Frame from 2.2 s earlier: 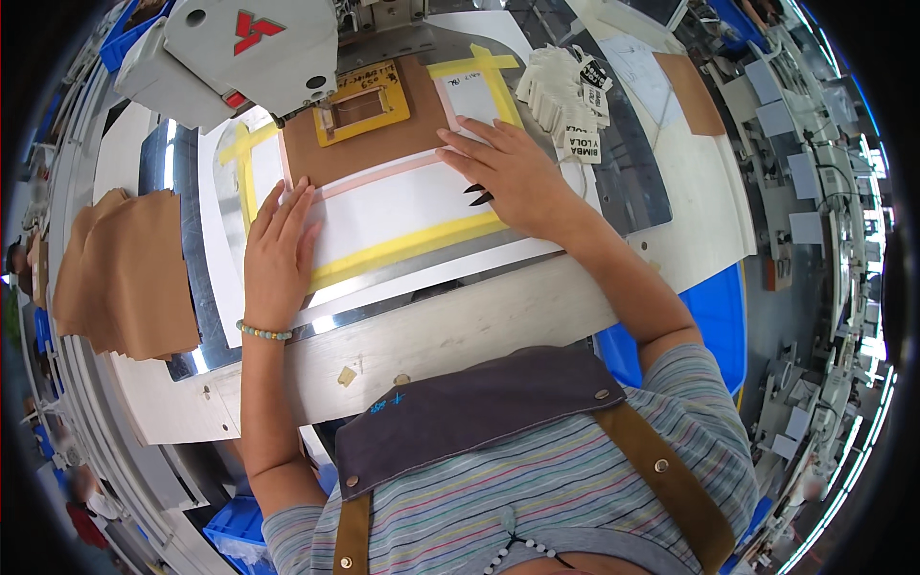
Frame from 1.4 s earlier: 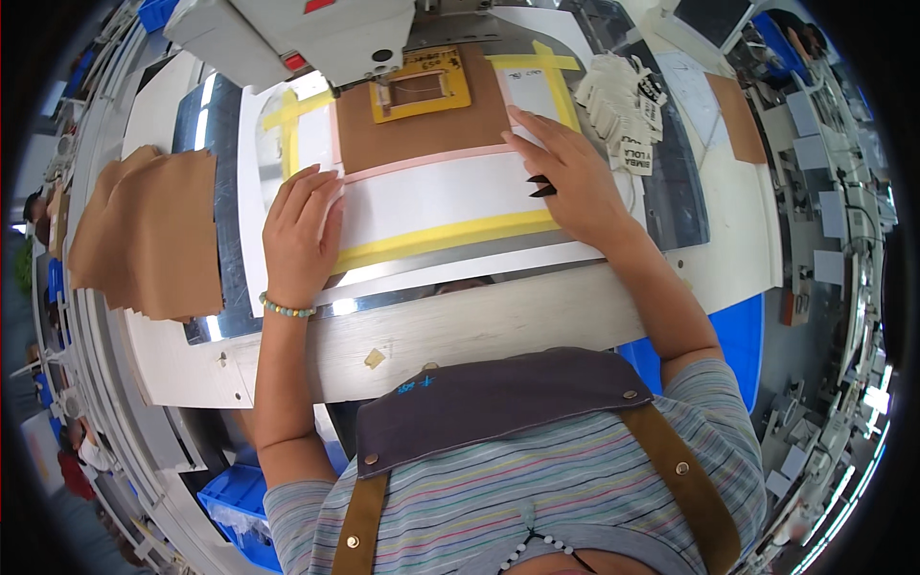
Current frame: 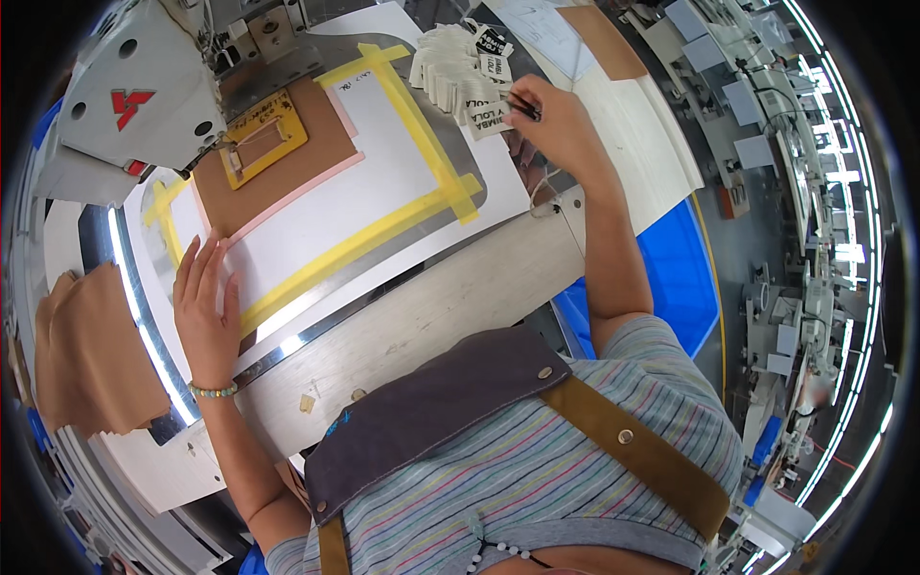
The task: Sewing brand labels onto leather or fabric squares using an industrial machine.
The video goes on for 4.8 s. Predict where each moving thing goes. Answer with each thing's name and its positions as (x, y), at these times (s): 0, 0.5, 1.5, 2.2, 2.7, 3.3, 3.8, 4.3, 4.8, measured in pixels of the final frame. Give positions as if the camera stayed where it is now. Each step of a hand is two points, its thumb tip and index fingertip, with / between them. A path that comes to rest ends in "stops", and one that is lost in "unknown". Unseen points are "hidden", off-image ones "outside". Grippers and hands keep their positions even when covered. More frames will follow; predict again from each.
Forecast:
white brand label: (487, 116) (320, 191) (263, 144) (255, 145) (253, 152) (253, 149) (250, 145) (255, 127) (255, 127)
black thread snips: (525, 106) (382, 153) (276, 104) (293, 158) (297, 162) (294, 160) (290, 156) (302, 143) (316, 130)
left hand: (223, 273)/(220, 240) (306, 211)/(312, 190) (255, 196)/(246, 160) (249, 192)/(248, 160) (244, 191)/(243, 161) (212, 223)/(211, 200) (215, 229)/(214, 204) (213, 222)/(211, 194) (235, 199)/(228, 166)
right hand: (509, 115)/(515, 97) (338, 189)/(330, 175) (264, 128)/(272, 117) (299, 143)/(278, 141) (299, 147)/(256, 157) (298, 147)/(260, 154) (303, 143)/(257, 151) (302, 123)/(272, 121) (325, 121)/(290, 117)

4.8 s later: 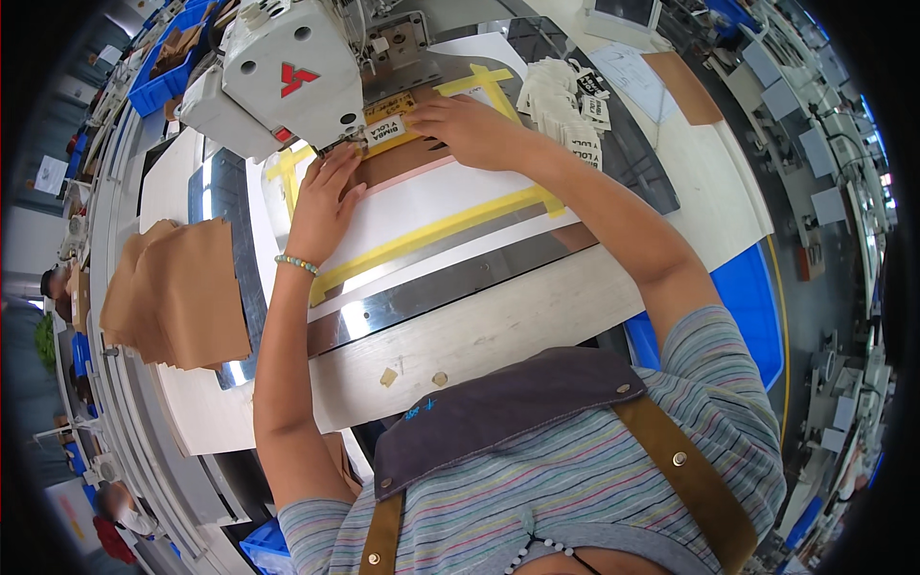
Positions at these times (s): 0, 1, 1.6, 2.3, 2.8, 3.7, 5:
brown fabric square: (394, 144) (394, 144) (394, 144) (394, 144) (394, 144) (384, 184) (319, 267)
white brand label: (385, 131) (360, 154) (357, 146) (384, 143) (384, 143) (380, 171) (310, 261)
black thread snips: (437, 142) (451, 125) (480, 85) (560, 178) (512, 147) (439, 141) hidden
left hand: (358, 187)/(356, 158) (357, 193)/(362, 161) (359, 189)/(361, 157) (296, 173)/(296, 160) (315, 175)/(299, 156) (359, 196)/(354, 197) (284, 312)/(255, 281)
right hand: (446, 136)/(415, 127) (452, 126)/(435, 119) (447, 92)/(419, 92) (542, 181)/(564, 182) (497, 152)/(520, 148) (428, 153)/(424, 133) (368, 202)/(368, 192)

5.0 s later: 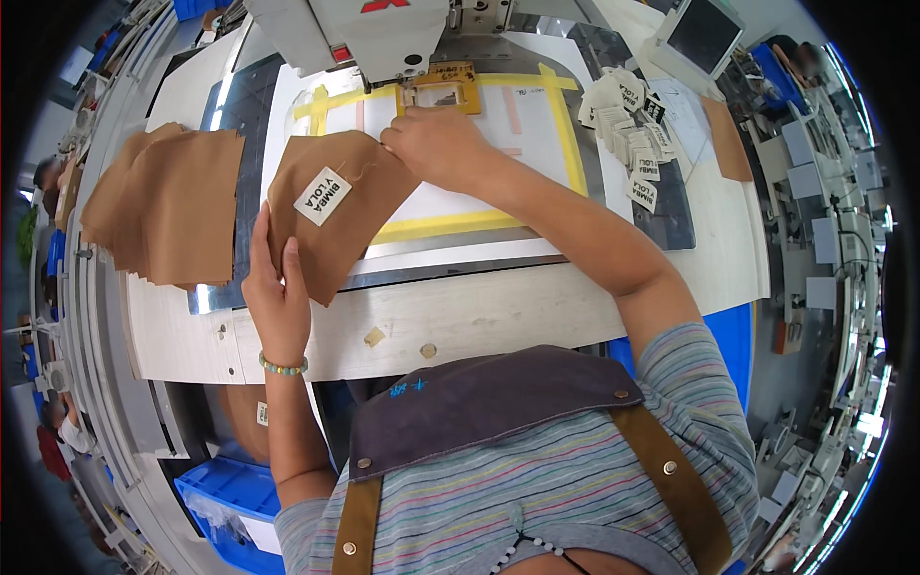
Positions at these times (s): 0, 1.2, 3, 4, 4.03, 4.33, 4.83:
brown fabric square: (331, 204) (266, 418) hidden hidden hidden hidden hidden
brown fabric square: hidden hidden (178, 206) (293, 168) (306, 167) stops
white brand label: (322, 196) (269, 415) hidden hidden hidden hidden hidden
black thread snips: hidden hidden (464, 188) (413, 176) (418, 182) (402, 200) (391, 208)
left hand: (282, 242)/(259, 202) (176, 404)/(162, 424) (237, 188)/(238, 187) (274, 133)/(279, 116) (280, 143)/(283, 125) (295, 256)/(294, 234) (294, 247)/(286, 229)
right hand: (397, 151)/(399, 141) (627, 88)/(623, 71) (463, 195)/(440, 188) (412, 186)/(392, 169) (412, 187)/(391, 169) (408, 187)/(385, 178) (403, 189)/(390, 184)

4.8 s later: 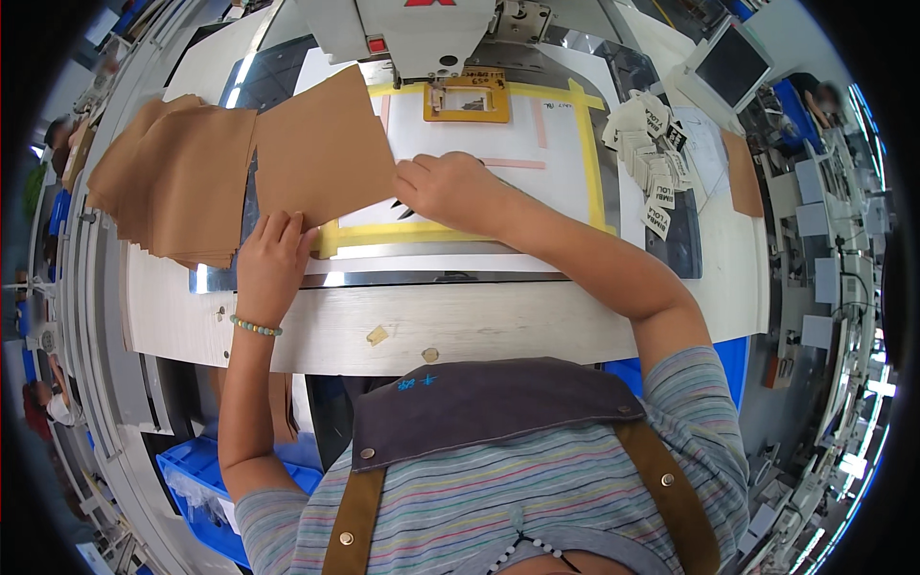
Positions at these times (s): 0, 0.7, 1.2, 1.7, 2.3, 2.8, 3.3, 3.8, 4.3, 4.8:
brown fabric square: (325, 152) (320, 152) (344, 134) (384, 125) (349, 132) (337, 144) (466, 110) (466, 115) stops
black thread snips: (407, 208) (394, 200) (426, 185) (474, 176) (427, 169) (417, 171) (521, 169) (540, 207) (540, 211) (546, 204)
left hand: (304, 236)/(298, 217) (292, 246)/(301, 213) (304, 212)/(312, 188) (335, 169)/(340, 157) (284, 210)/(289, 195) (299, 242)/(302, 229) (385, 154)/(394, 143) (387, 185)/(400, 153) stops
right hand: (421, 191)/(409, 184) (413, 186)/(401, 182) (445, 169)/(437, 166) (488, 164)/(477, 160) (443, 156)/(429, 152) (435, 161)/(426, 154) (546, 172)/(539, 162) (552, 196)/(532, 163) stops

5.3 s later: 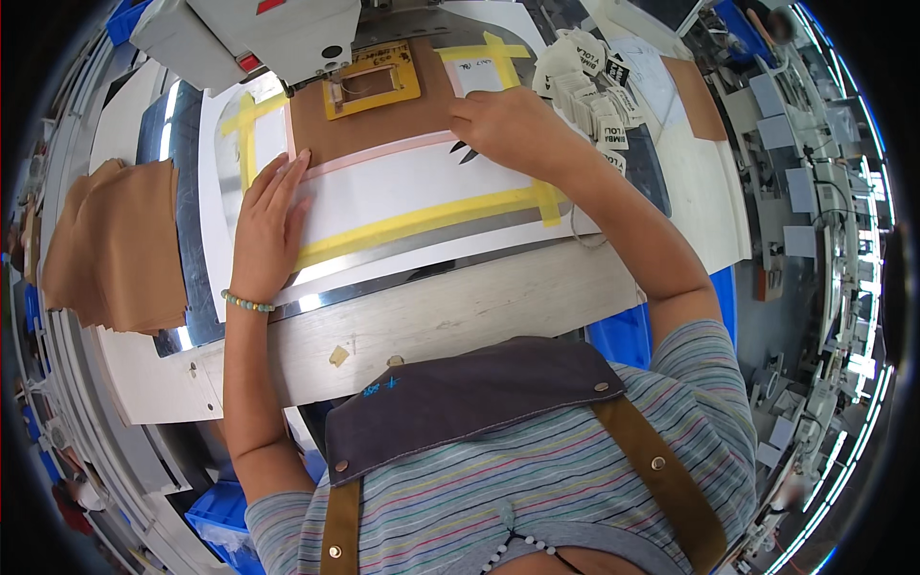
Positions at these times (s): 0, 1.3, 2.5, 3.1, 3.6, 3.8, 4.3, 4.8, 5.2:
white brand label: (614, 162) (614, 162) (614, 162) (612, 163) (425, 144) (397, 147) (372, 91) stops
black thread snips: (466, 151) (488, 175) (629, 159) (631, 156) (483, 121) (447, 112) (396, 50) (396, 54) (388, 67)
left hand: (299, 200)/(308, 153) (308, 202)/(309, 163) (292, 203)/(300, 170) (346, 217)/(358, 179) (401, 169)/(407, 159) (364, 166)/(378, 166) (350, 139)/(352, 106) (327, 142)/(321, 111) (350, 142)/(353, 104)
right hand: (481, 130)/(469, 128) (470, 166)/(461, 127) (628, 161)/(630, 150) (622, 165)/(626, 162) (441, 145)/(443, 133) (414, 135)/(414, 134) (381, 75)/(385, 73) (377, 74)/(384, 70) (389, 82)/(381, 69)

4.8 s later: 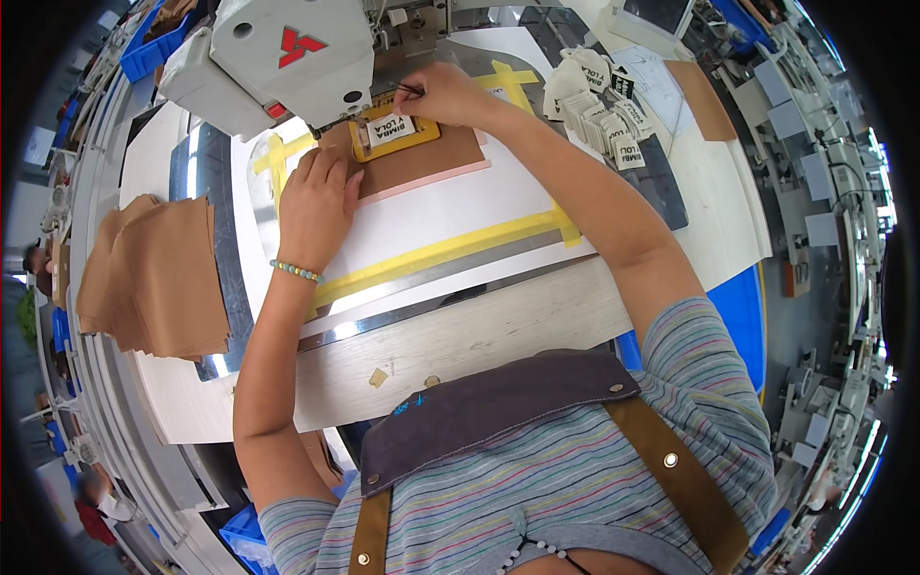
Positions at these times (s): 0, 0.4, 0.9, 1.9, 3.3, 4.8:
black thread snips: (411, 91) (405, 104) (389, 147) hidden (398, 150) (474, 112)
left hand: (355, 180)/(346, 150) (376, 179)/(376, 142) (364, 174)/(364, 142) (337, 175)/(335, 138) (359, 183)/(355, 143) (334, 174)/(327, 140)
right hand: (395, 112)/(401, 106) (408, 118)/(398, 106) (409, 144)/(378, 143) (412, 145)/(380, 144) (413, 141)/(380, 143) (471, 110)/(441, 98)

